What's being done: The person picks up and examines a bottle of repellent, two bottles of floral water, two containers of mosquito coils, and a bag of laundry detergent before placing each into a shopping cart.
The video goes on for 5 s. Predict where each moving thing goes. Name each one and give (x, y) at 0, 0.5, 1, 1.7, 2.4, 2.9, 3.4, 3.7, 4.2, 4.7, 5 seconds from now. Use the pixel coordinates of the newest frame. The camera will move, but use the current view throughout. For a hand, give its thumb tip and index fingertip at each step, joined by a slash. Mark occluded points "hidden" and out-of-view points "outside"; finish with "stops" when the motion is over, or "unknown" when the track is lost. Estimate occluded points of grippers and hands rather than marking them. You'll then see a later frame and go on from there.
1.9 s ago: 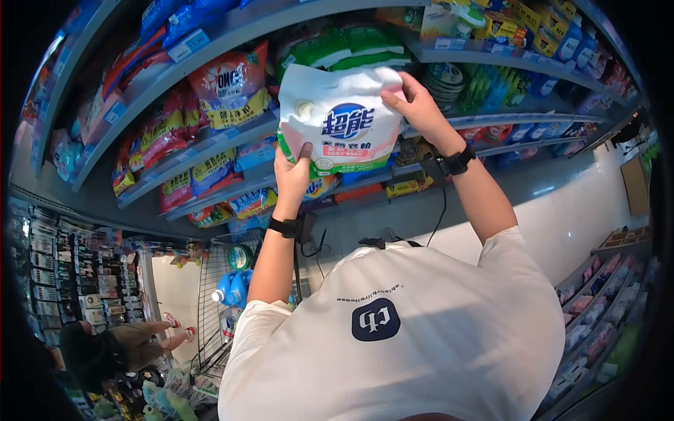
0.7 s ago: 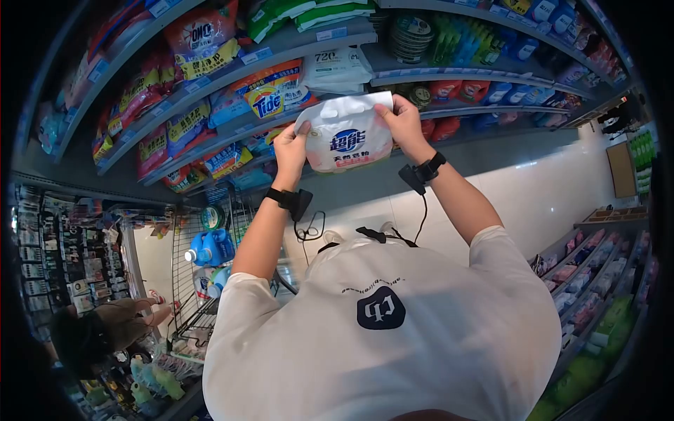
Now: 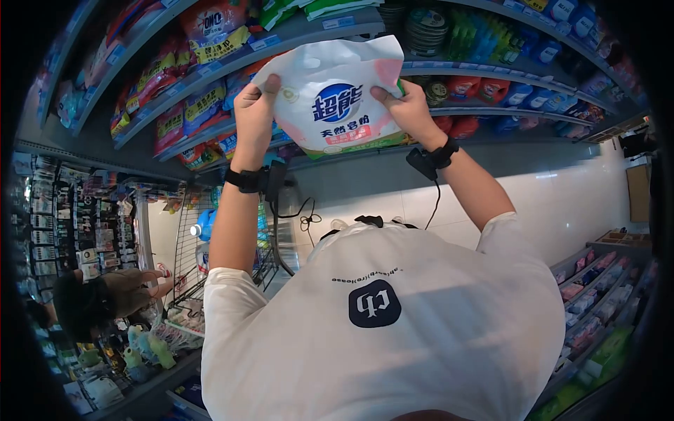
white and green detergent bag: (335, 99) (353, 71) (357, 66) (364, 88) (351, 80) (346, 98) (346, 89) (382, 92) (387, 104) (389, 111) (388, 112)
left hand: (277, 78)/(284, 74) (318, 103)/(324, 93) (304, 84)/(319, 82) (378, 125)/(372, 106) (315, 120)/(325, 99) (309, 105)/(314, 106) (343, 118)/(327, 99) (366, 135)/(362, 101) (360, 143)/(360, 105) (380, 159)/(344, 111) (385, 169)/(346, 114)
right hand: (373, 92)/(372, 84) (405, 64)/(394, 60) (399, 78)/(399, 67) (366, 92)/(355, 96) (407, 89)/(388, 83) (391, 115)/(388, 94) (389, 108)/(397, 93) (378, 94)/(360, 104) (385, 86)/(393, 80) (387, 63)/(388, 66) (390, 57)/(388, 54)

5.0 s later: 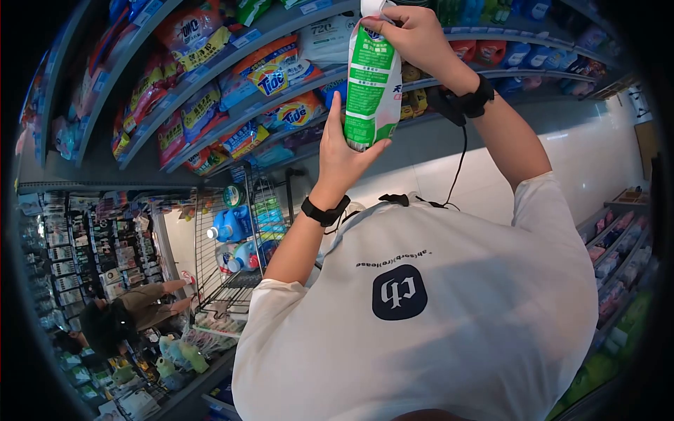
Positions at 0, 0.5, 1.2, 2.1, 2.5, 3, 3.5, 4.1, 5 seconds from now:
white and green detergent bag: (373, 82) (377, 80) (344, 151) (216, 230) (227, 228) (238, 227) stops
wire shopping cart: (234, 250) (234, 250) (234, 250) (234, 250) (234, 250) (234, 250) (234, 250) (214, 244) (220, 268)
left hand: (385, 142)/(333, 93) (348, 136)/(357, 122) (299, 156)/(301, 150) (196, 260)/(199, 258) (217, 248)/(222, 249) (226, 250)/(226, 250) (251, 250)/(257, 257) (255, 245)/(261, 252) (216, 303)/(208, 301)
right hand: (366, 26)/(366, 24) (368, 22)/(364, 23) (364, 114)/(354, 115) (196, 212)/(192, 209) (211, 216)/(210, 211) (222, 210)/(216, 207) (251, 192)/(245, 192) (420, 164)/(423, 166) (333, 184)/(334, 182)

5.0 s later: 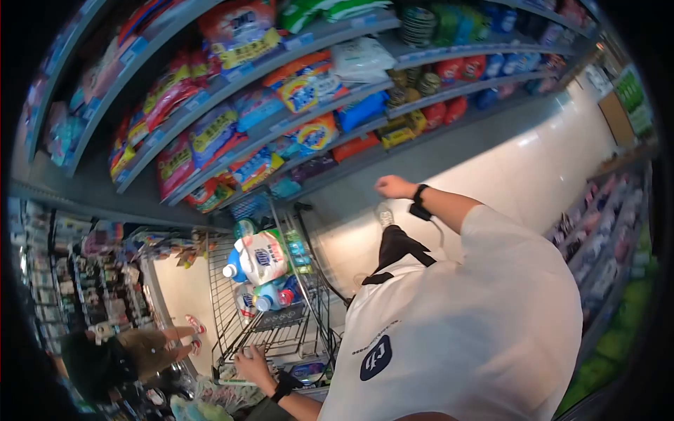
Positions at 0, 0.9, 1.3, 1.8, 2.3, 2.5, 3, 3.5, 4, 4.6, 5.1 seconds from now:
wire shopping cart: (272, 295) (285, 310) (304, 315) (319, 311) (350, 304) (369, 293) (410, 269) (426, 261) (419, 248) (416, 243) (418, 233)
left hand: (258, 345)/(244, 346) (307, 374)/(305, 370) (341, 357)/(336, 357) (288, 383)/(278, 382) (329, 383)/(325, 379) (344, 379)/(343, 375) (369, 364)/(373, 359) (326, 340)/(329, 335) (265, 329)/(269, 329) (263, 306)/(266, 306) (231, 252)/(234, 254)
right hand: (380, 190)/(379, 190) (430, 266)/(427, 262) (429, 263)/(428, 262) (404, 307)/(386, 293) (450, 290)/(430, 282) (464, 283)/(446, 276) (495, 263)/(482, 253) (467, 293)/(466, 282) (431, 309)/(433, 307) (450, 322)/(453, 320) (448, 342)/(461, 343)

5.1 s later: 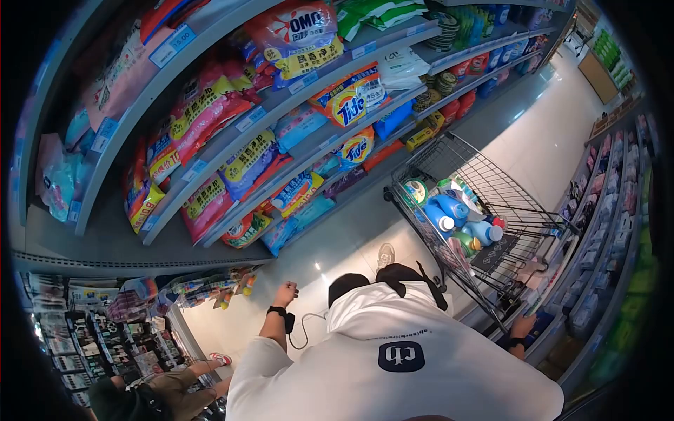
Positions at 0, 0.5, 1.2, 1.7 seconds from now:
wire shopping cart: (479, 226) (459, 236) (432, 238) (445, 234)
left hand: (295, 285)/(298, 286) (280, 281)/(282, 283) (257, 252)/(259, 253) (257, 275)/(258, 270)
right hand: (523, 314)/(532, 312) (487, 334)/(499, 336) (424, 285)/(435, 279) (415, 262)/(427, 253)

